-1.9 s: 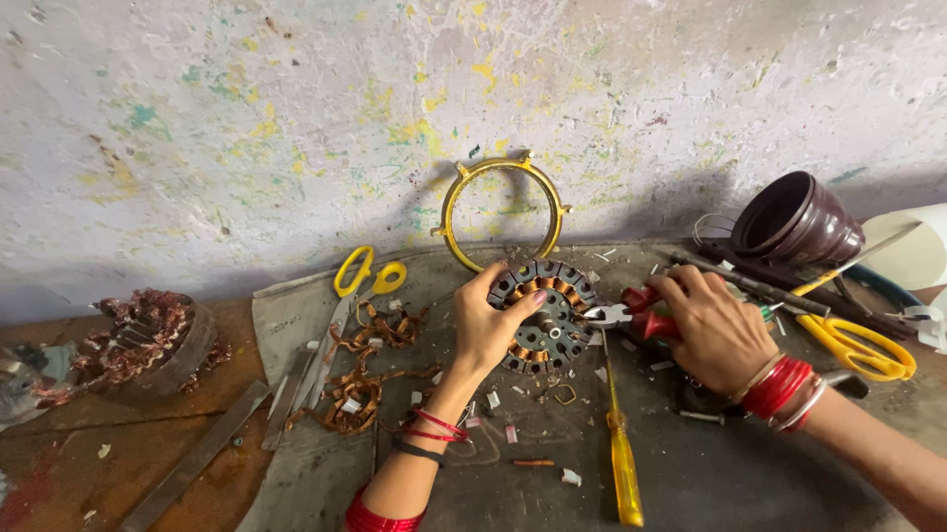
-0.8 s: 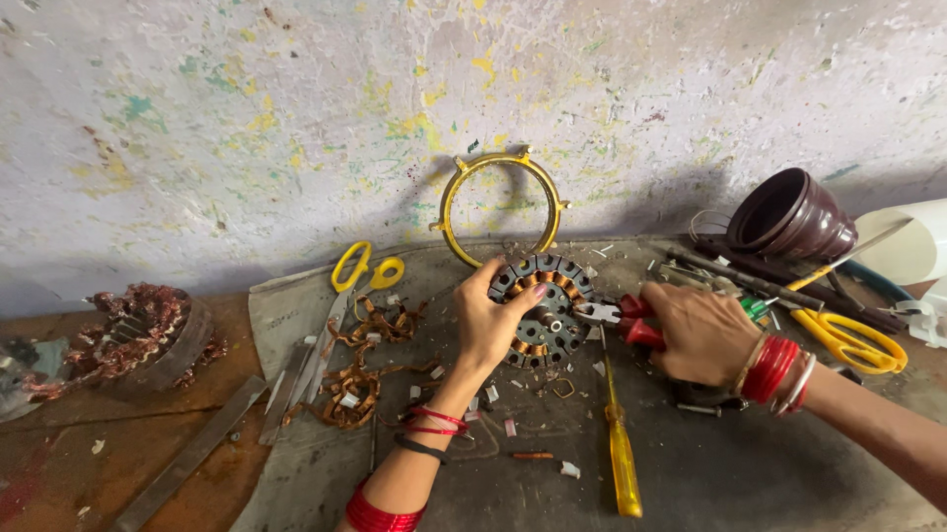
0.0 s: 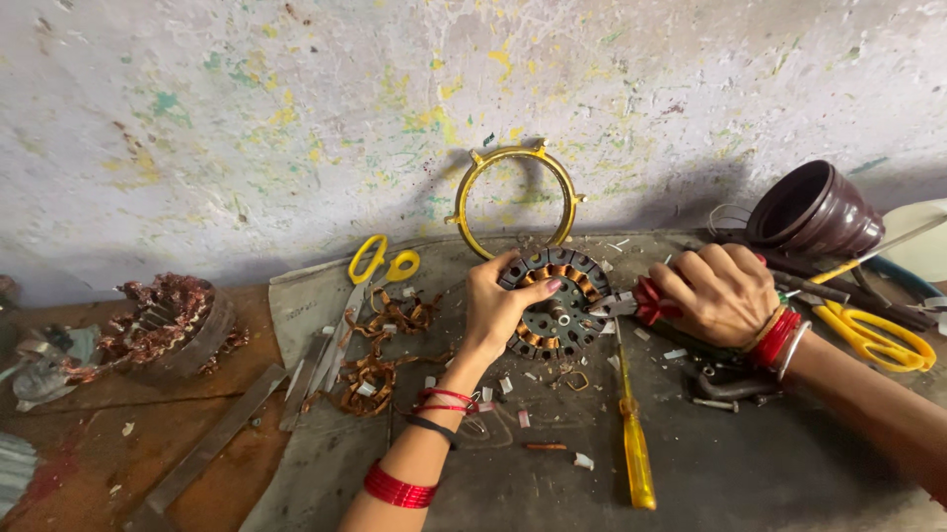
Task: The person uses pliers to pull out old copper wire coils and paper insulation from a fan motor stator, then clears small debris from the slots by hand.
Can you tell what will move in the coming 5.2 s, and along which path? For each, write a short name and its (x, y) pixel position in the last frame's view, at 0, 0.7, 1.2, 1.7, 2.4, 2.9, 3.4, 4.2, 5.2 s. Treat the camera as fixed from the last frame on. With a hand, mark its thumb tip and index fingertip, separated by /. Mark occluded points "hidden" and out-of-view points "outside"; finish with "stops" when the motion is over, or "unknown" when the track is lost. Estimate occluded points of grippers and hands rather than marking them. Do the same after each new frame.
red-handled cutting pliers: (647, 303) (649, 303) (654, 292) (656, 283) (648, 288) (650, 291) (649, 294) (666, 299) (648, 302)
right hand: (665, 302)/(657, 269) (652, 300)/(664, 260) (668, 289)/(661, 241) (672, 276)/(661, 231) (675, 276)/(653, 238) (665, 286)/(668, 258) (677, 311)/(658, 276) (681, 306)/(678, 271) (674, 321)/(650, 256)

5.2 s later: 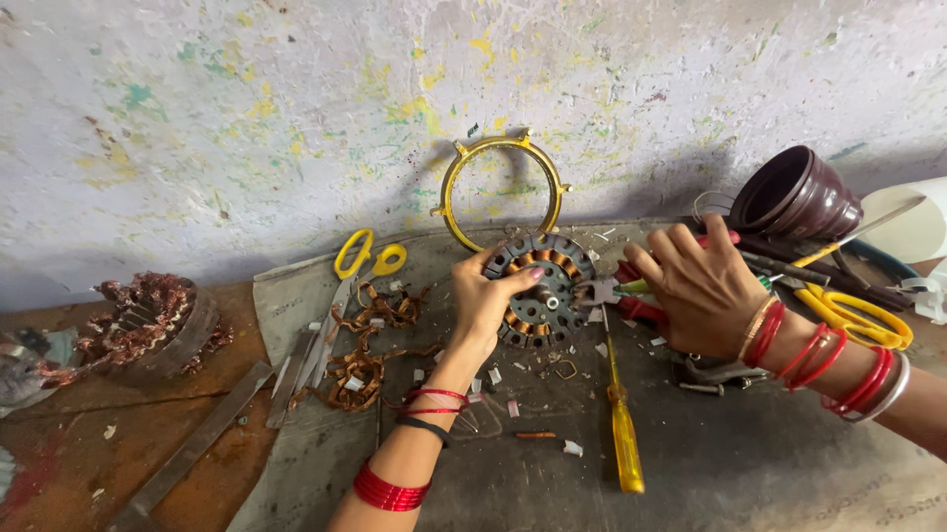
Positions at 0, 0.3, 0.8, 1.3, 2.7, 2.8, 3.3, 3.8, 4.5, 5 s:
red-handled cutting pliers: (630, 290) (636, 276) (629, 279) (625, 280) (630, 293) (631, 292) (630, 288) (662, 274) (739, 232) (690, 248)
left hand: (534, 276)/(526, 250) (522, 264)/(511, 251) (529, 269)/(521, 248) (529, 269)/(521, 248) (539, 277)/(532, 253) (537, 276)/(530, 252) (534, 278)/(529, 248) (535, 277)/(530, 251) (539, 277)/(535, 256) (519, 256)/(525, 260)
right hand: (656, 308)/(632, 243) (653, 303)/(649, 239) (638, 305)/(637, 241) (626, 296)/(636, 260) (644, 315)/(632, 267) (637, 299)/(642, 270) (646, 293)/(634, 263) (664, 267)/(666, 222) (707, 251)/(703, 225) (669, 281)/(670, 262)

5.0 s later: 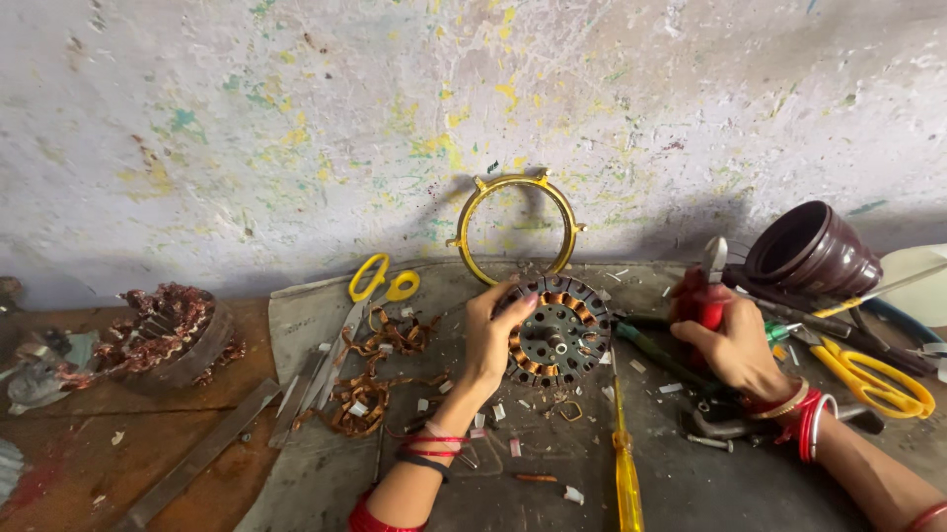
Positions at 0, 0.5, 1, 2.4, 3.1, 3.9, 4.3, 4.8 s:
red-handled cutting pliers: (704, 299) (693, 298) (665, 325) (650, 330) (653, 319) stops
left hand: (530, 297)/(537, 300) (523, 343)/(508, 324) (530, 353)/(518, 345) (530, 300)/(529, 311) (539, 307)/(537, 306) (539, 308)/(538, 320) (540, 315)/(538, 314) (542, 318)/(545, 299)
right hand: (682, 330)/(683, 311) (669, 328)/(681, 307) (653, 340)/(664, 308) (671, 339)/(661, 292) (673, 329)/(670, 280) (670, 334)/(666, 281) stops

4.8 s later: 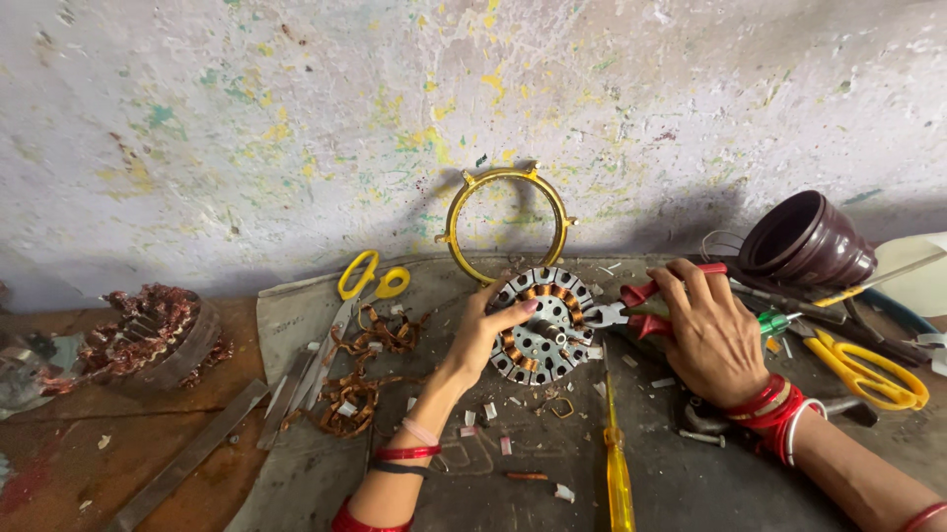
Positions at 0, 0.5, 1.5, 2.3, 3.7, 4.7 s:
left hand: (530, 308)/(533, 289) (530, 308)/(532, 303) (521, 325)/(532, 299) (533, 315)/(533, 308) (530, 334)/(540, 306) (520, 337)/(533, 310)
right hand: (657, 324)/(657, 269) (662, 328)/(655, 270) (657, 331)/(652, 272) (653, 328)/(649, 277) (663, 324)/(638, 285) (672, 320)/(643, 288)

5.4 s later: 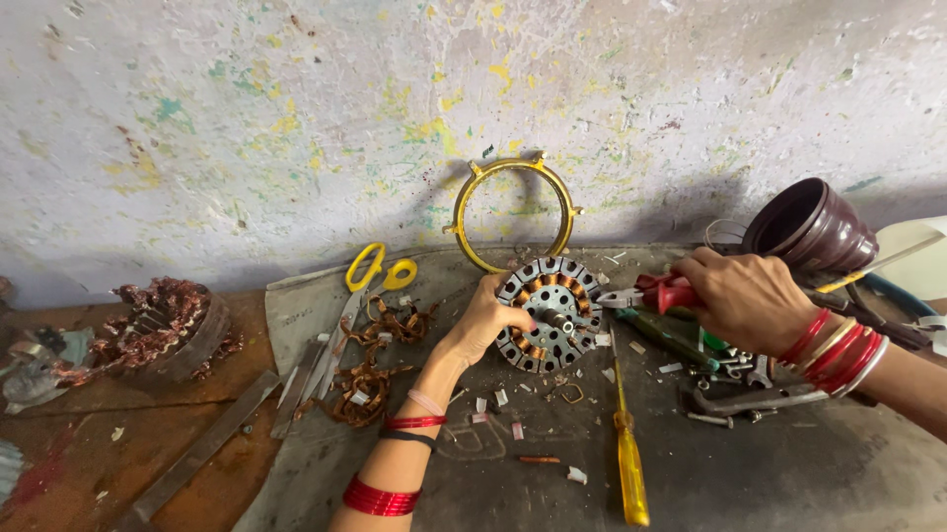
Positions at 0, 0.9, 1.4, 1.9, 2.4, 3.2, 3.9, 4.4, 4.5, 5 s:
right hand: (701, 308)/(681, 263) (692, 304)/(655, 262) (682, 313)/(661, 290) (671, 318)/(661, 304) (696, 309)/(692, 309) (680, 311)/(669, 308) (677, 319)/(688, 300) (678, 285)/(668, 276) (675, 282)/(658, 276) (673, 302)/(646, 263)

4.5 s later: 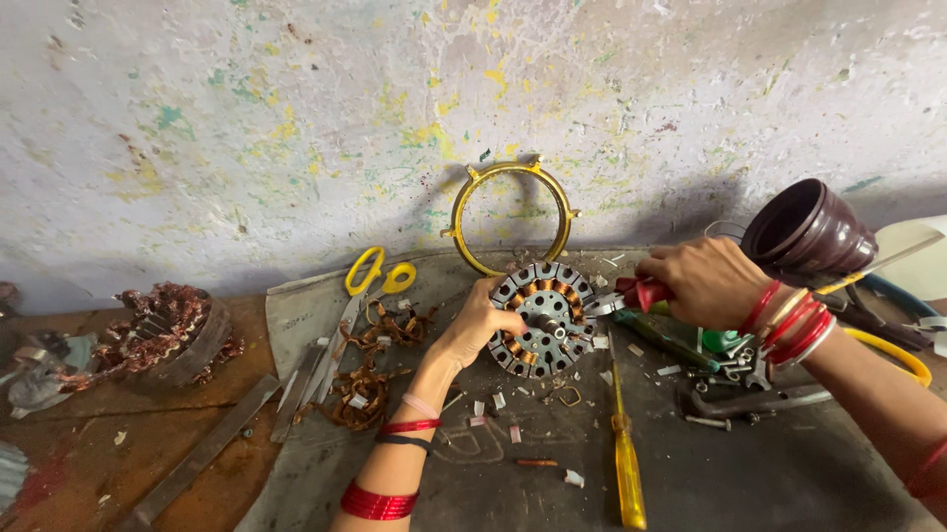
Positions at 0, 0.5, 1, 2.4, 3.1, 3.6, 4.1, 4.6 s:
left hand: (520, 326)/(531, 304) (523, 327)/(535, 303) (520, 333)/(537, 288) (522, 335)/(536, 295) (520, 335)/(533, 292) (522, 330)/(522, 276) (523, 329)/(537, 294) (523, 331)/(535, 301)
right hand: (671, 284)/(655, 277) (669, 303)/(642, 265) stops

